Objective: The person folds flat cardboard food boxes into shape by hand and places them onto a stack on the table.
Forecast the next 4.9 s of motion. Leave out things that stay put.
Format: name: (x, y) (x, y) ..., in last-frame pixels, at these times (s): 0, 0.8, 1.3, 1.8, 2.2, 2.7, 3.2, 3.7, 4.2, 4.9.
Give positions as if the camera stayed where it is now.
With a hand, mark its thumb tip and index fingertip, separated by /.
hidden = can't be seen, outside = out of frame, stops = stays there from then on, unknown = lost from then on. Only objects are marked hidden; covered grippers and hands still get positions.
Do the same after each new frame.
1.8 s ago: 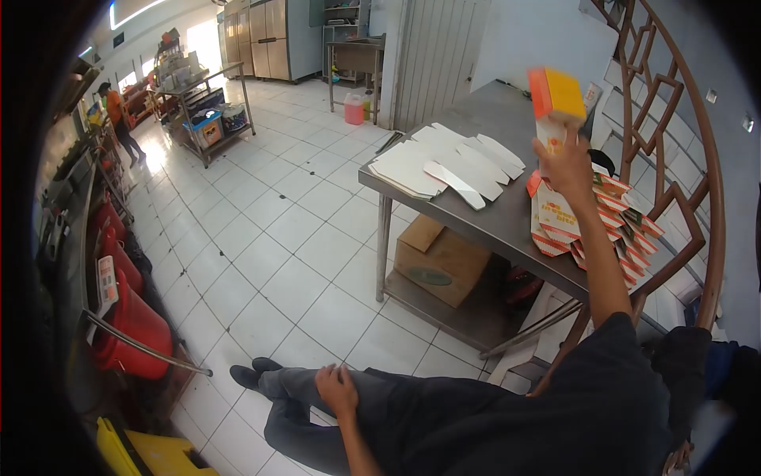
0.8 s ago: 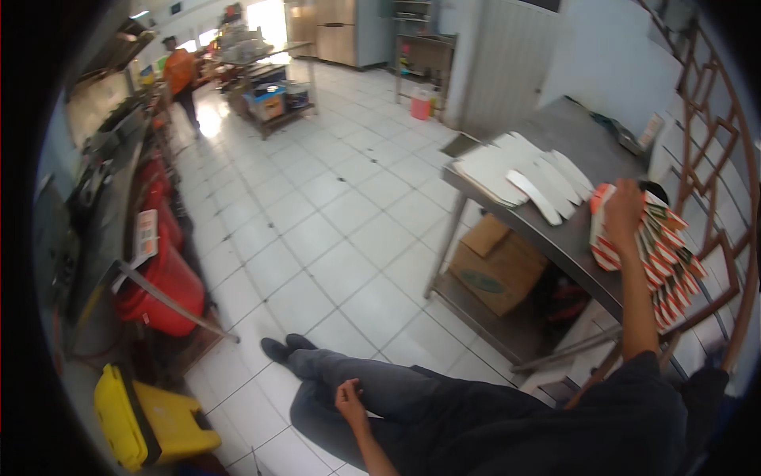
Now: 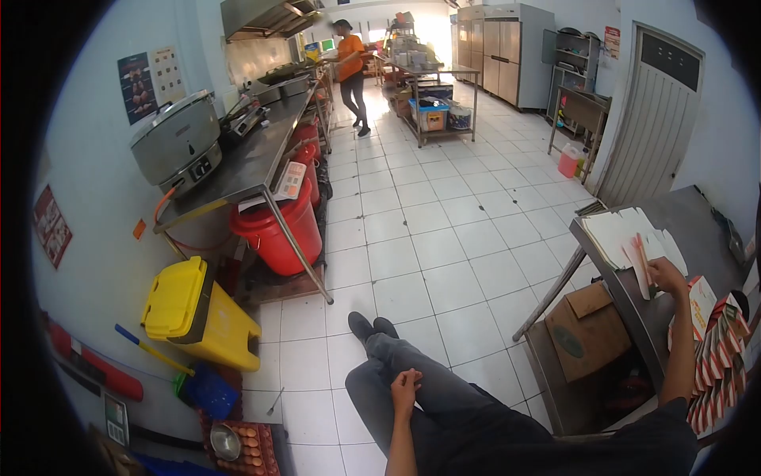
white food box with orange and green flaps: (640, 264) (392, 409) (395, 409) (391, 411) (386, 414) (389, 415) (386, 413) (381, 408) (378, 408) (388, 430)
left hand: (412, 370)/(418, 373) (372, 445)/(377, 433) (395, 448)/(385, 439) (412, 439)/(389, 428) (415, 454)/(387, 433) (411, 467)/(397, 445) (400, 461)/(399, 462) (422, 442)/(408, 439) (417, 443)/(408, 428) (365, 473)/(368, 463)
right hand: (648, 269)/(652, 275) (437, 449)/(416, 451) (426, 431)/(429, 408) (406, 435)/(409, 422) (422, 445)/(404, 425) (405, 440)/(389, 411) (420, 448)/(401, 409) (419, 446)/(402, 417) (420, 401)/(424, 376) (413, 403)/(385, 377)

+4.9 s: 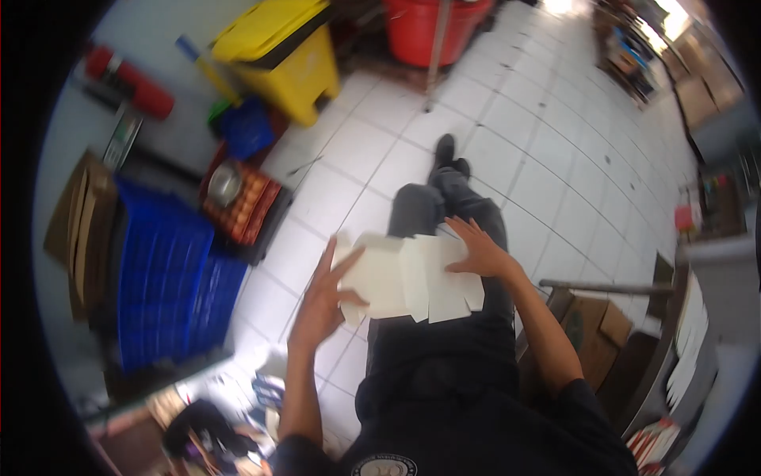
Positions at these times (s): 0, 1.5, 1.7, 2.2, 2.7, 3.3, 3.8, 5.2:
white food box with orange and green flaps: (408, 277) (397, 245) (396, 242) (394, 241) (391, 241) (399, 250) (387, 275) (401, 243)
left hand: (347, 309)/(364, 303) (394, 309)/(386, 290) (370, 331)/(363, 325) unknown
right hand: (451, 267)/(448, 219) (426, 306)/(419, 264) (427, 303)/(422, 260) unknown

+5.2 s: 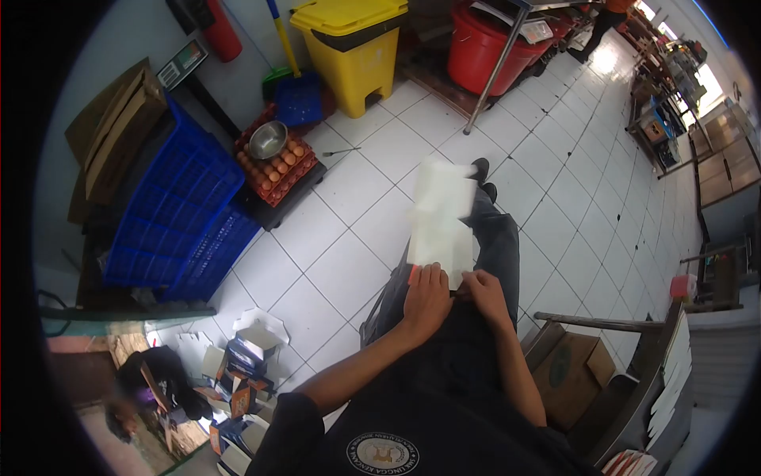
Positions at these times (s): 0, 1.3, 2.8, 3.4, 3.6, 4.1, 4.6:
left hand: (451, 298)/(442, 274) (436, 290)/(433, 276) (448, 281)/(449, 275) (447, 284)/(445, 274) (443, 281)/(443, 273) (443, 279)/(442, 274) (448, 283)/(450, 275)
right hand: (461, 272)/(461, 275) (458, 273)/(463, 276) (453, 273)/(450, 276) (453, 276)/(454, 279) (451, 277)/(453, 280) (454, 287)/(452, 278) (458, 285)/(462, 287)

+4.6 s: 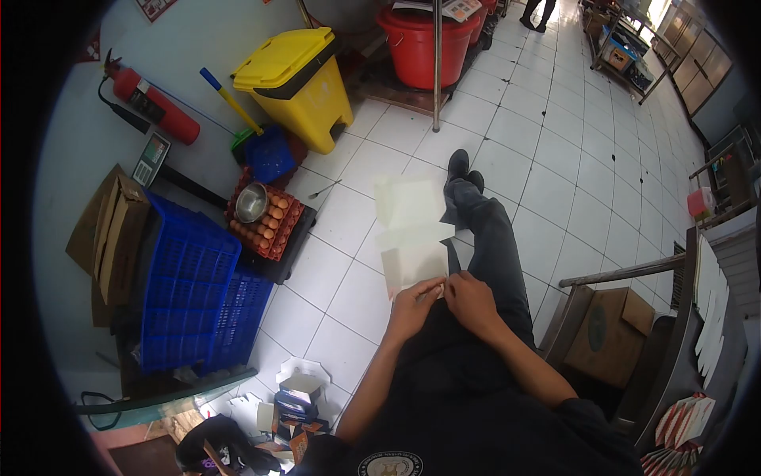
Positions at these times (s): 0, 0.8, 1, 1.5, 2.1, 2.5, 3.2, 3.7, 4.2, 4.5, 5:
white food box with orange and green flaps: (414, 236) (418, 229) (413, 237) (425, 233) (418, 244) (420, 261) (430, 252) (421, 279) (421, 244) (395, 300) (392, 274)
left hand: (437, 289)/(437, 280) (407, 290)/(409, 286) (414, 290)/(414, 286) (420, 285)/(420, 280) (424, 297)/(417, 293) (409, 301)/(391, 280) (420, 259)/(412, 258) (405, 268)/(408, 260) (424, 279)/(401, 274) (411, 278)/(413, 265) (406, 271)/(398, 257)
right hand: (449, 288)/(454, 288) (424, 293)/(426, 288) (429, 281)/(430, 286) (427, 283)/(428, 287) (432, 288)/(432, 289) (446, 276)/(452, 255) (449, 274)/(444, 259) (450, 270)/(450, 255) (460, 259)/(458, 245) (443, 281)/(435, 264) (444, 265)/(444, 256)

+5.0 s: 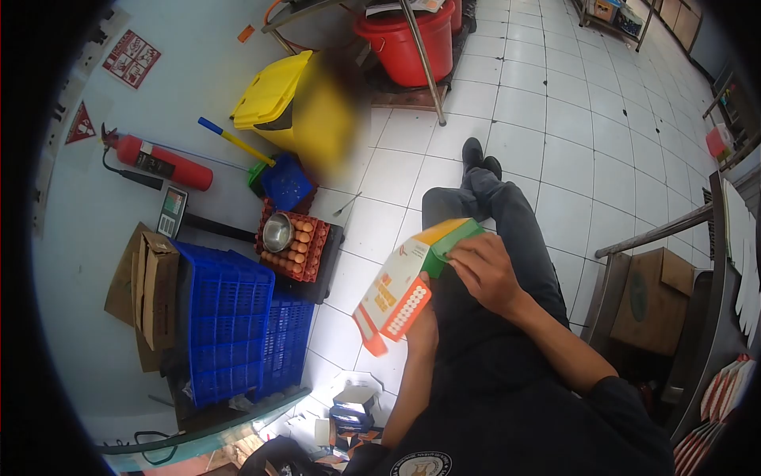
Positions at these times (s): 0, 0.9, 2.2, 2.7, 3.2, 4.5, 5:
white food box with orange and green flaps: (407, 282) (395, 318) (459, 228) (485, 258) (494, 264) (479, 266) (447, 275)
left hand: (421, 277)/(413, 263) (424, 292)/(419, 279) (431, 275)/(412, 250) (459, 287)/(452, 269) (452, 278)/(447, 270) (442, 285)/(435, 280) (414, 290)/(422, 290)
right hand: (456, 265)/(454, 256) (442, 287)/(436, 275) (469, 258)/(481, 264) (467, 257)/(468, 257) (469, 268)/(469, 262) (454, 276)/(450, 264) (465, 265)/(464, 255)

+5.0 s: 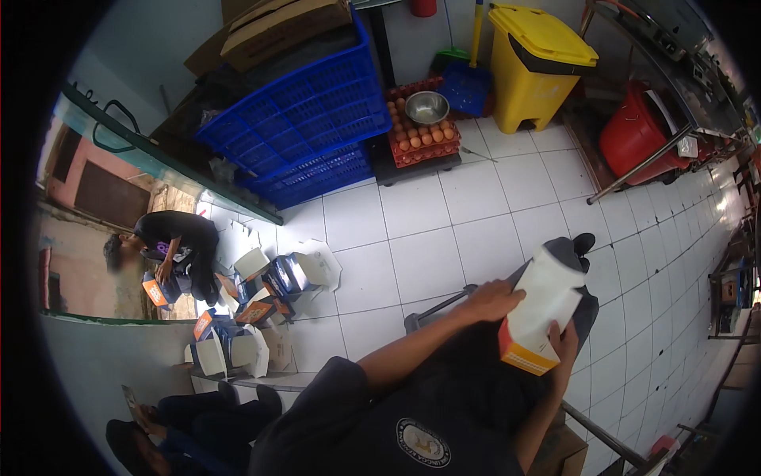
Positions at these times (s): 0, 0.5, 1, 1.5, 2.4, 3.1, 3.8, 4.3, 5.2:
white food box with orange and green flaps: (541, 312) (540, 318) (532, 326) (527, 321) (531, 335) (579, 320) (560, 330) (562, 328) (572, 340)
left hand: (518, 295)/(511, 297) (520, 302)/(532, 264) (536, 303)/(547, 273) (544, 287)/(547, 272) (544, 320)/(552, 312) (580, 310)/(580, 311) (570, 325)/(568, 320) (572, 330)/(575, 320) (571, 314)/(580, 300)
right hand: (557, 321)/(559, 313) (566, 312)/(580, 292) (547, 316)/(550, 304) (553, 308)/(553, 307) (541, 336)/(561, 325) (591, 327)/(597, 321) (581, 338)/(585, 330) (583, 347)/(591, 338) (602, 334)/(604, 334)

